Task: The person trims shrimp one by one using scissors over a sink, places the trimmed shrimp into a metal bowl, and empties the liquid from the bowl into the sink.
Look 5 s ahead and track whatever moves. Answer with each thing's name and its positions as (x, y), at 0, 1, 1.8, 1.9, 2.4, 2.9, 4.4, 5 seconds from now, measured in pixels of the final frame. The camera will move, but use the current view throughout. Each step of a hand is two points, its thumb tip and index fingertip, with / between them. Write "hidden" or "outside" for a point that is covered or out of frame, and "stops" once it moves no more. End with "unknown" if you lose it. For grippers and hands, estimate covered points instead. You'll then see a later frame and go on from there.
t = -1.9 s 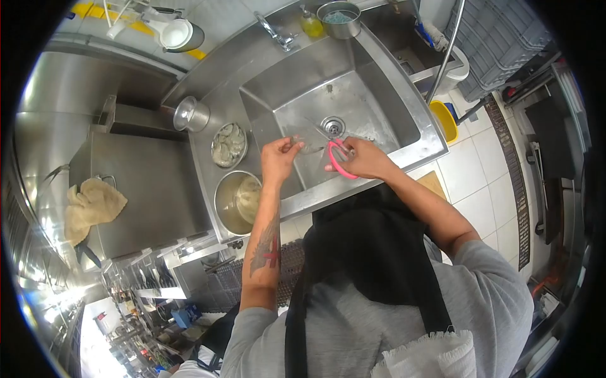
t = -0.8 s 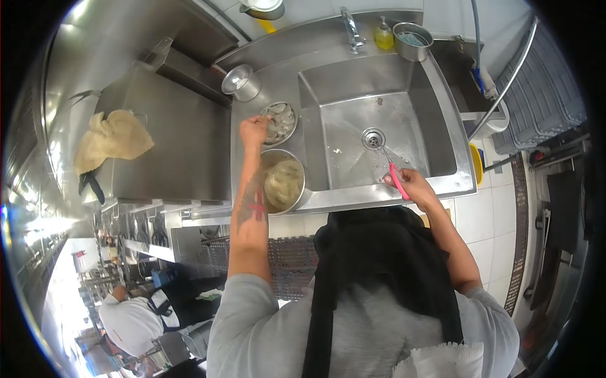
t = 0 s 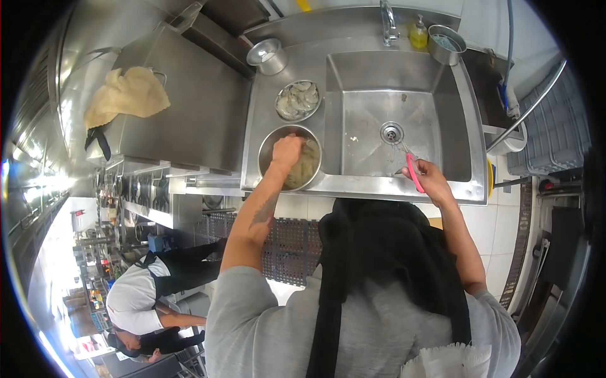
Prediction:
pink-handled scissors: (411, 166) (407, 142) (412, 150) (410, 150) (423, 159) (436, 165) (434, 169) (435, 171)
raw grey shrimp: hidden (386, 97) (386, 116) (389, 117) (377, 117) (284, 104) hidden hidden
left hand: (300, 146)/(302, 142) (388, 102)/(386, 102) (390, 122)/(381, 114) (392, 123)/(385, 115) (378, 124)/(370, 116) (277, 96)/(275, 97) (283, 65)/(283, 65) (383, 98)/(385, 91)
right hand: (402, 168)/(410, 176) (398, 160)/(407, 161) (404, 173)/(423, 160) (400, 174)/(418, 161) (417, 159)/(409, 169) (432, 166)/(427, 172) (430, 173)/(426, 181) (430, 174)/(427, 183)

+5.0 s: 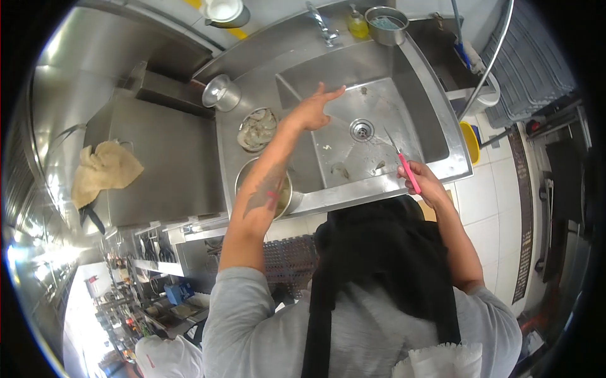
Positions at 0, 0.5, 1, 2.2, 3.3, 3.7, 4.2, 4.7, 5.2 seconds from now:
pink-handled scissors: (403, 163) (438, 191) (443, 199) (390, 151) (378, 161) (363, 159) (371, 153) (368, 155) (379, 157)
raw grey shrimp: hidden hidden hidden hidden (310, 130) (333, 122) (332, 131) (343, 134) (335, 133)
left hand: (332, 106)/(333, 97) (341, 165)/(347, 159) (345, 171)/(346, 169) (247, 161)/(250, 158) (308, 132)/(302, 134) (336, 127)/(336, 124) (339, 135)/(332, 128) (348, 136)/(340, 131) (340, 135)/(333, 126)
right hand: (398, 168)/(399, 176) (432, 199)/(434, 207) (436, 202)/(436, 209) (386, 163)/(393, 168) (373, 175)/(375, 170) (357, 180)/(373, 172) (364, 179)/(382, 170) (360, 178)/(384, 169) (369, 167)/(376, 172)

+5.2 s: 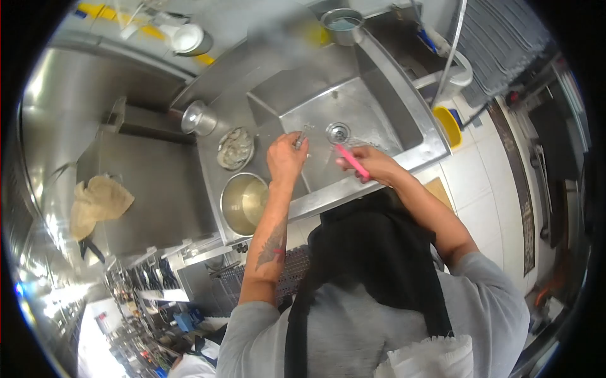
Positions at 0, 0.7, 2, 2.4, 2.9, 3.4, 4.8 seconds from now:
pink-handled scissors: (345, 154) (376, 160) (316, 168) (310, 158) (320, 158) (322, 163) (369, 159)
raw grey shrimp: (301, 139) (221, 162) hidden hidden hidden hidden hidden
raw grey shrimp: hidden hidden (245, 159) (281, 137) (296, 141) (287, 143) hidden
left hand: (305, 140)/(298, 133) (224, 169)/(221, 168) (242, 162)/(238, 159) (281, 140)/(274, 135) (291, 145)/(286, 140) (291, 145)/(285, 141) (207, 156)/(204, 159)
right hand: (335, 165)/(346, 169) (371, 170)/(380, 175) (314, 186)/(321, 179) (305, 177)/(324, 173) (317, 174)/(337, 174) (323, 194)/(339, 165) (362, 176)/(380, 172)

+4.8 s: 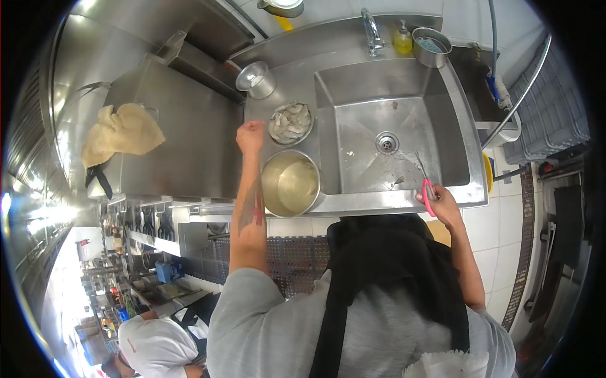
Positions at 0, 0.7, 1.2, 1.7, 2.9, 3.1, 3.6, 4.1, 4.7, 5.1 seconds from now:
pink-handled scissors: (426, 183) (431, 190) (431, 188) (412, 180) (449, 191) (438, 178) (414, 167) (427, 183) (409, 164) (419, 162)
raw grey shrimp: hidden hidden hidden hidden (405, 140) (408, 128) (399, 141) (336, 123) (359, 112) (398, 128)
left hand: (262, 121)/(257, 122) (299, 113)/(289, 115) (300, 113)/(297, 104) (306, 180)/(307, 173) (406, 142)/(399, 141) (411, 134)/(410, 134) (402, 144)/(399, 140) (332, 119)/(322, 120) (362, 118)/(358, 112) (399, 134)/(397, 124)
right hand: (416, 197)/(430, 199) (422, 202)/(434, 204) (424, 200)/(434, 201) (406, 192)/(421, 193) (443, 196)/(442, 200) (436, 188)/(429, 186) (411, 181)/(413, 178) (419, 196)/(433, 196) (402, 179)/(410, 171) (412, 175)/(421, 178)

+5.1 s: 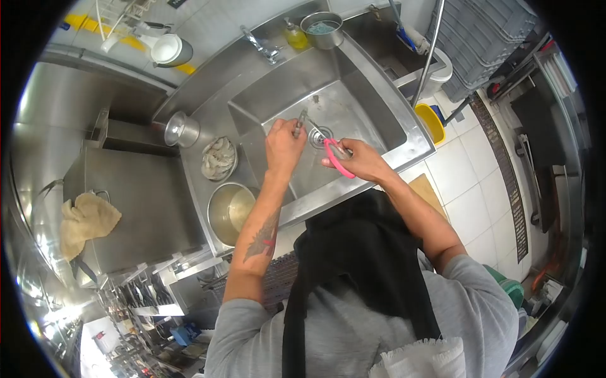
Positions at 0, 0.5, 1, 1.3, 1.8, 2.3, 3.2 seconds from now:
pink-handled scissors: (329, 146) (332, 147) (335, 147) (351, 154) (372, 163) (374, 159) (415, 156)
large steel pot: (233, 214) (233, 214) (233, 214) (233, 214) (233, 214) (233, 214) (316, 145)
raw grey shrimp: (300, 124) (306, 131) (310, 139) (293, 144) (207, 162) hidden hidden
left hand: (302, 128)/(297, 120) (310, 136)/(305, 128) (313, 141)/(310, 132) (300, 142)/(296, 139) (200, 161)/(199, 164) (235, 248)/(225, 242) (286, 149)/(299, 159)
right hand: (323, 163)/(341, 159) (327, 163)/(347, 164) (328, 157)/(344, 163) (346, 163)/(364, 162) (367, 173)/(381, 176) (369, 171)/(381, 168) (406, 160)/(412, 169)

